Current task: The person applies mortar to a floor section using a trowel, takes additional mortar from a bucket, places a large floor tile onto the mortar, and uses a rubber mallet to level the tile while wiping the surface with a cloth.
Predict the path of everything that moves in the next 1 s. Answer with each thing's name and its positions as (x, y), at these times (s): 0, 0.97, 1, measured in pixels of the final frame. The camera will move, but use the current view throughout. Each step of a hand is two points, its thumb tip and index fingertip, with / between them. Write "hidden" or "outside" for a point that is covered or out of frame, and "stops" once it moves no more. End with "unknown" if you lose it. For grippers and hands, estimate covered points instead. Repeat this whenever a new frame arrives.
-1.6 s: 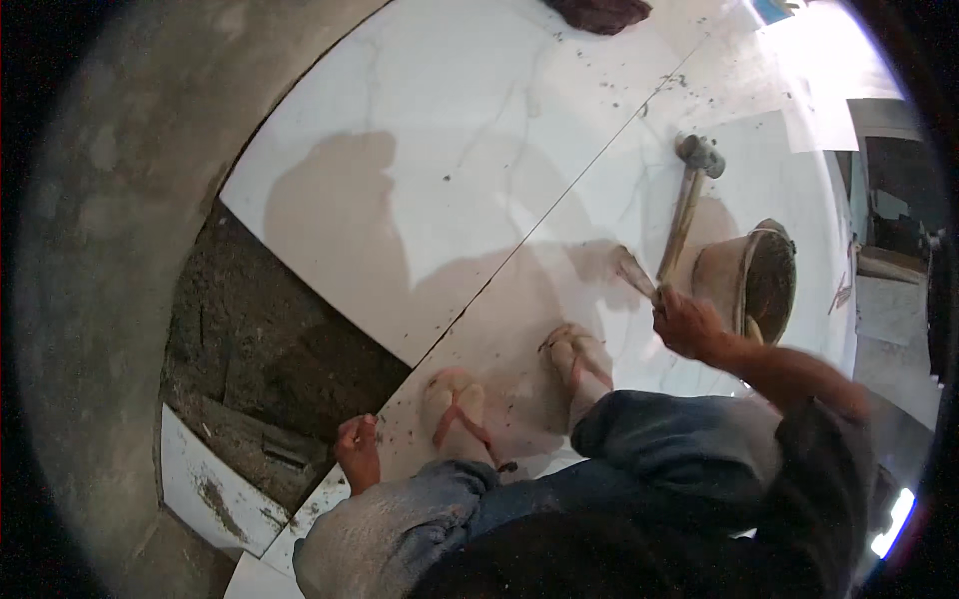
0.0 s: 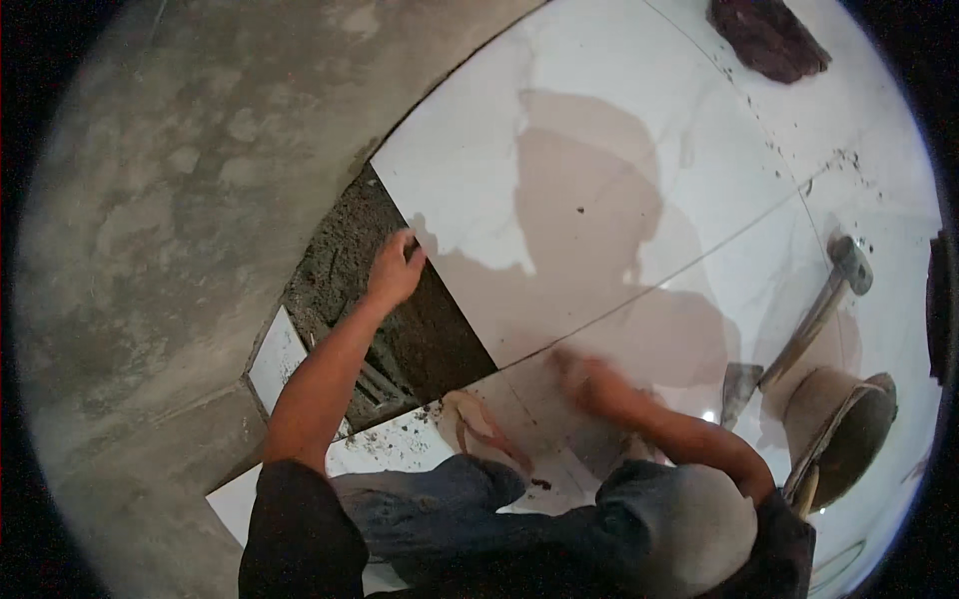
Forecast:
left hand: (422, 251)/(410, 233) (425, 128)/(403, 125) (425, 128)/(403, 127)
right hand: (576, 382)/(573, 359) (802, 333)/(809, 340) (798, 330)/(804, 336)

